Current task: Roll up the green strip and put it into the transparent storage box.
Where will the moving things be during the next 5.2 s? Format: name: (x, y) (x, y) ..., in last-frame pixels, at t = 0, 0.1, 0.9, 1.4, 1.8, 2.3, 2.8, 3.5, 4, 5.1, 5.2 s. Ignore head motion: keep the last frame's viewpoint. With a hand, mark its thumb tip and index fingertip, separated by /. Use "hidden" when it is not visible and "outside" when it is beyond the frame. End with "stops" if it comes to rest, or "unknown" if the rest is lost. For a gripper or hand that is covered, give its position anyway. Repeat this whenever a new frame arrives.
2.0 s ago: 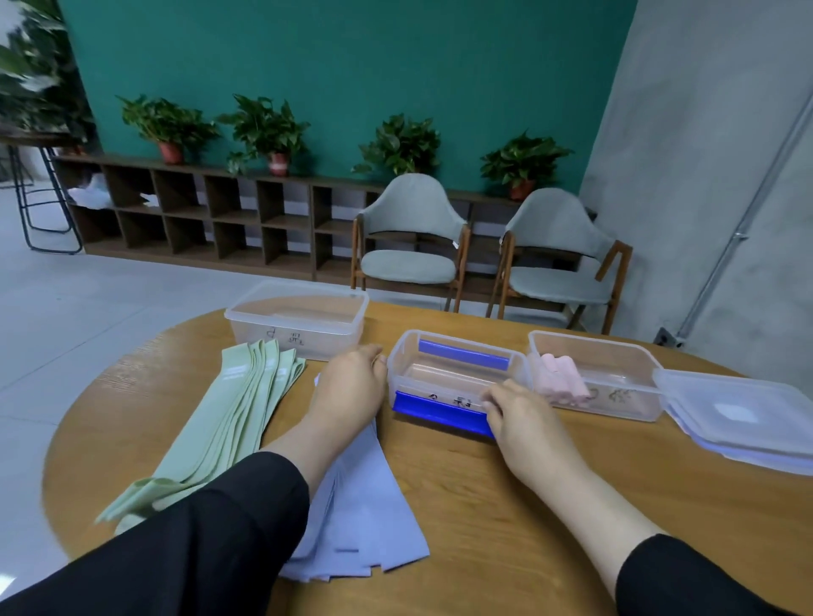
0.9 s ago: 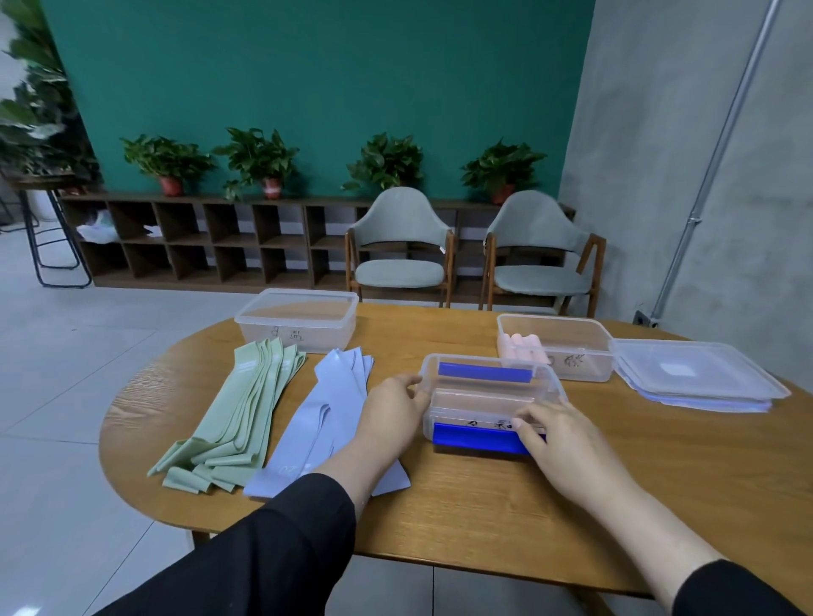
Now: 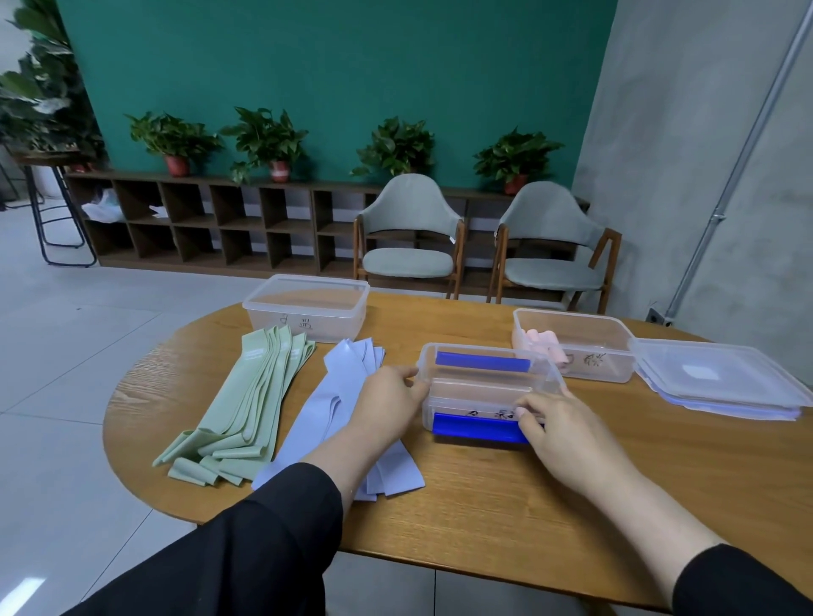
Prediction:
clear storage box with blue latches: (488, 394) (500, 398) (640, 429) (664, 441) stops
stack of green strips: (246, 404) (246, 404) (246, 404) (246, 404) (246, 404) (252, 404) (252, 408) (215, 363) (329, 268) (438, 400) (437, 404)
left hand: (430, 368)/(421, 363) (442, 376)/(436, 370) (583, 415)/(578, 418) (480, 358)/(471, 351) (252, 325)/(256, 329) (243, 371)/(244, 360) (247, 373)/(255, 356) (237, 296)/(260, 323) (366, 181)/(374, 189) (432, 343)/(415, 312) (429, 340)/(422, 319)
right hand: (523, 406)/(519, 424) (538, 407)/(546, 439) (666, 419)/(663, 440) (530, 382)/(528, 368) (345, 369)/(346, 355) (270, 355)/(277, 364) (243, 356)/(258, 361) (245, 314)/(243, 295) (343, 238)/(376, 212) (429, 394)/(439, 365) (427, 399)/(431, 373)

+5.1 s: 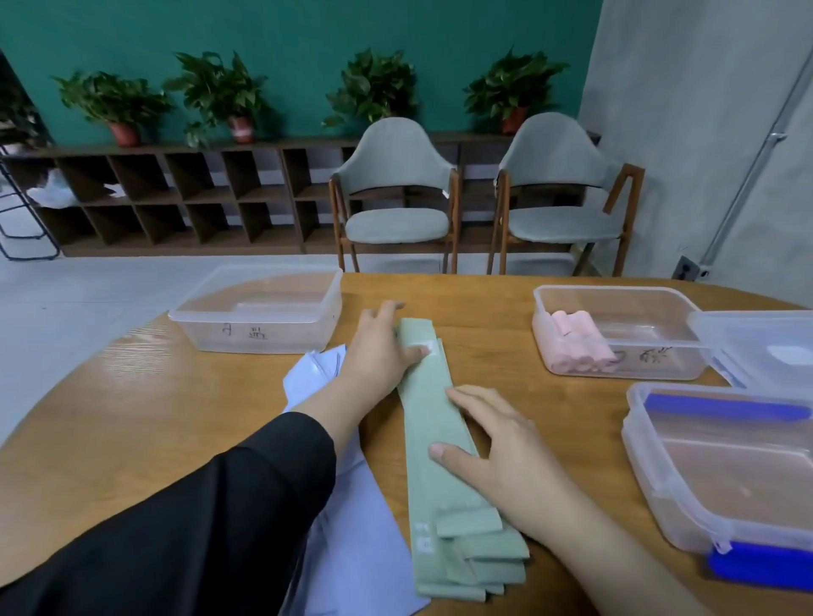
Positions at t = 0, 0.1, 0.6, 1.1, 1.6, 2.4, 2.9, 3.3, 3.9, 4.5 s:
stack of green strips: (442, 457) (440, 461) (469, 492) stops
green resistance band strip: hidden (437, 423) (441, 399) (554, 359) (587, 493) (581, 522) (584, 518) (580, 517) (579, 514) (575, 508)
left hand: (428, 347)/(402, 304) (424, 341)/(413, 312) (441, 287)/(438, 312) (522, 202)/(561, 201) (549, 411)/(544, 396) outside outside outside outside outside/(569, 615)
right hand: (427, 444)/(439, 387) (425, 448)/(430, 400) (448, 424)/(478, 361) (545, 434)/(533, 427) (623, 541)/(621, 473) outside outside outside outside outside

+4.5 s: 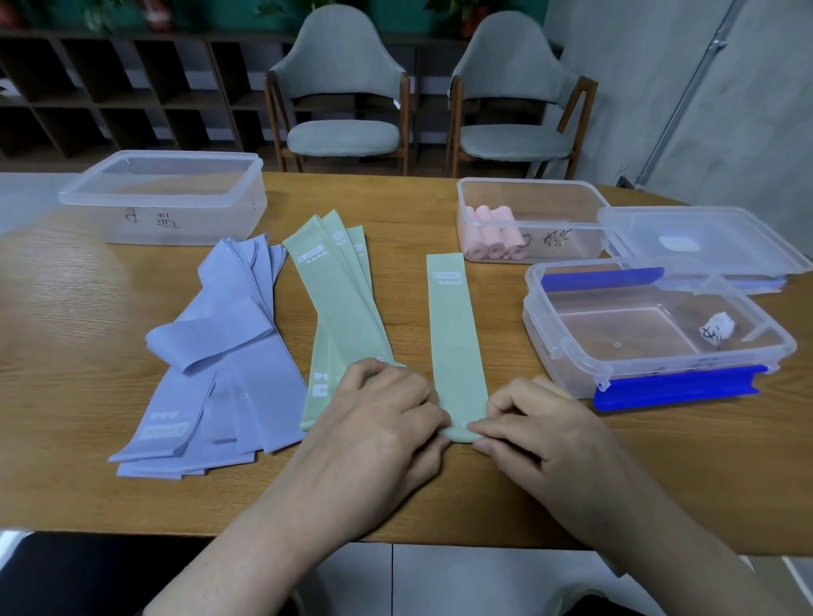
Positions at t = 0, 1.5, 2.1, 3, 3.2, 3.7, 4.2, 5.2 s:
left hand: (448, 432)/(441, 430) (446, 431)/(441, 416) (449, 427)/(447, 411) (444, 420)/(445, 410) (444, 416)/(447, 407) (445, 412)/(440, 407) (443, 414)/(444, 405) (441, 421)/(443, 403)
right hand: (479, 436)/(468, 432) (478, 422)/(464, 420) (477, 422)/(467, 416) (481, 420)/(465, 401) (475, 428)/(467, 407) (476, 423)/(466, 404) (478, 413)/(464, 390) (473, 420)/(460, 394)

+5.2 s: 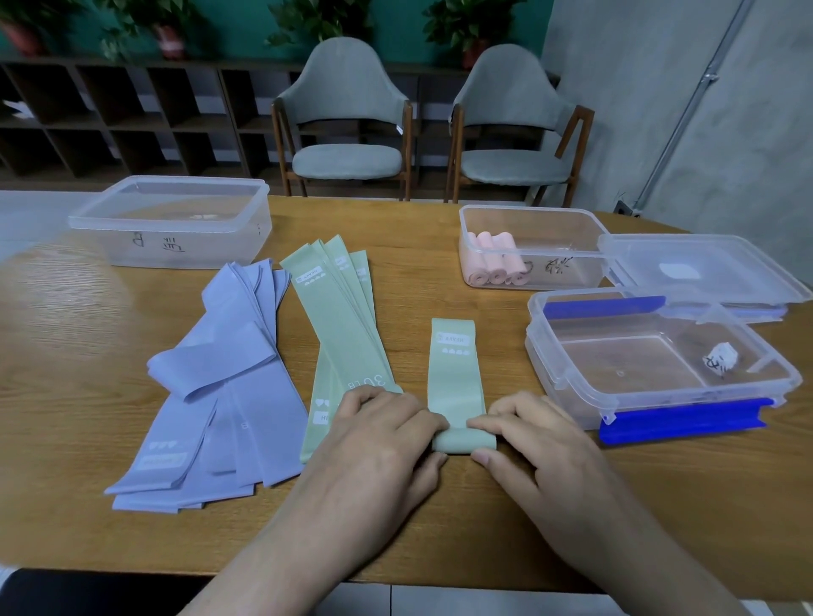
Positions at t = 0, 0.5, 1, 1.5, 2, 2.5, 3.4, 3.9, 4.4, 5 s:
left hand: (444, 454)/(446, 434) (445, 458)/(448, 435) (448, 458)/(446, 434) (449, 405)/(459, 407) (453, 354)/(468, 355) (455, 357)/(469, 343) (445, 351)/(449, 348) (448, 357)/(454, 354) (450, 361)/(457, 361) (447, 366)/(456, 373)
right hand: (477, 453)/(463, 424) (476, 452)/(463, 431) (475, 457)/(463, 426) (477, 459)/(465, 433) (473, 454)/(456, 423) (466, 445)/(443, 416) (445, 438)/(432, 400) (448, 425)/(440, 403) (447, 414)/(440, 399) (439, 405)/(431, 388)

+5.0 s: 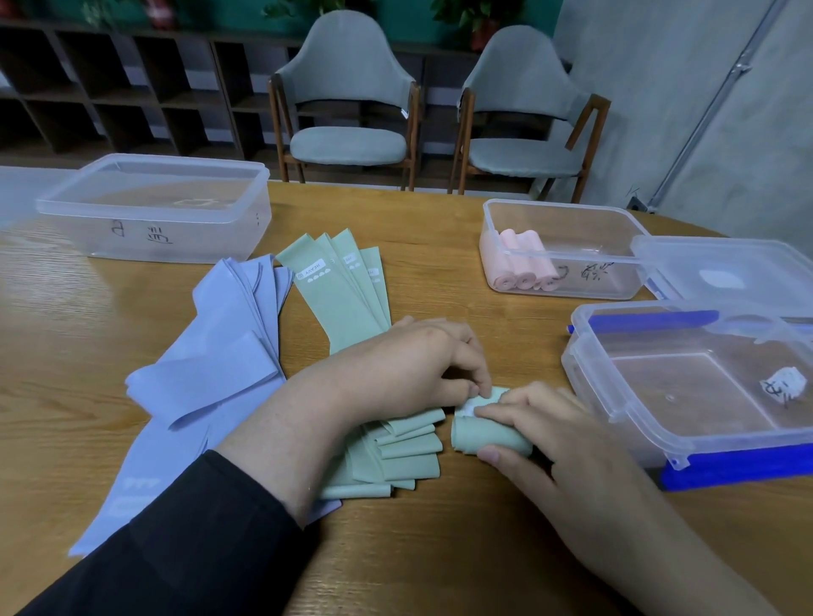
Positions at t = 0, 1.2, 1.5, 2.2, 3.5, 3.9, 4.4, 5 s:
clear storage box with blue latches: (701, 390) (701, 390) (701, 390) (701, 390) (701, 390) (701, 390) (698, 386) (732, 392)
green resistance band strip: (486, 427) (487, 386) (506, 363) (498, 393) (613, 413) (616, 419) (608, 409) (608, 405)
left hand: (477, 387)/(487, 396) (492, 325)/(498, 327) (523, 382)/(534, 312) (475, 388)/(522, 345) (621, 492)/(618, 402) (631, 514)/(620, 407) (619, 496)/(602, 391) (416, 301)/(393, 340)
right hand: (478, 443)/(462, 416) (478, 408)/(470, 368) (492, 384)/(497, 370) (488, 400)/(486, 368) (623, 412)/(642, 411) (610, 416)/(625, 416) (627, 397)/(629, 404) (451, 371)/(446, 368)

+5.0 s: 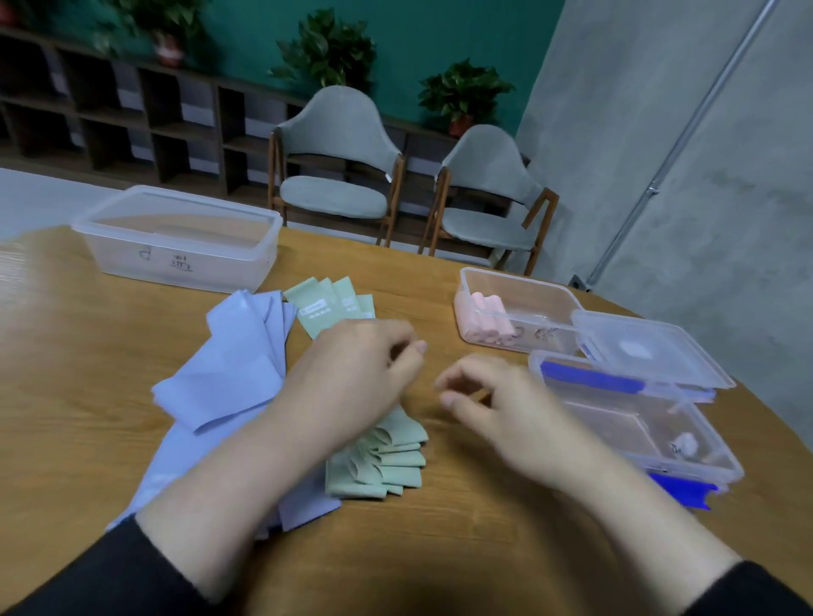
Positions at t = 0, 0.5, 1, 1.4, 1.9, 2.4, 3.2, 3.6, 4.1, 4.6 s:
green resistance band strip: (318, 311) (341, 359) (384, 328) (400, 327) (485, 299) (467, 440) (476, 451) (475, 445) stops
left hand: (422, 341)/(401, 369) (363, 389)/(354, 402) (403, 324)/(411, 358) (398, 315)/(366, 350) (503, 118)/(489, 166) (458, 302)/(443, 269) (466, 548)/(450, 541) (466, 536)/(456, 529) (455, 548)/(451, 532) (458, 525)/(455, 522)
right hand: (439, 398)/(435, 396) (417, 418)/(404, 430) (430, 352)/(403, 331) (454, 345)/(432, 314) (476, 352)/(461, 360) (483, 455)/(490, 413) (496, 561)/(500, 561) (492, 534)/(489, 545) (489, 543)/(482, 547) (492, 525)/(481, 536)

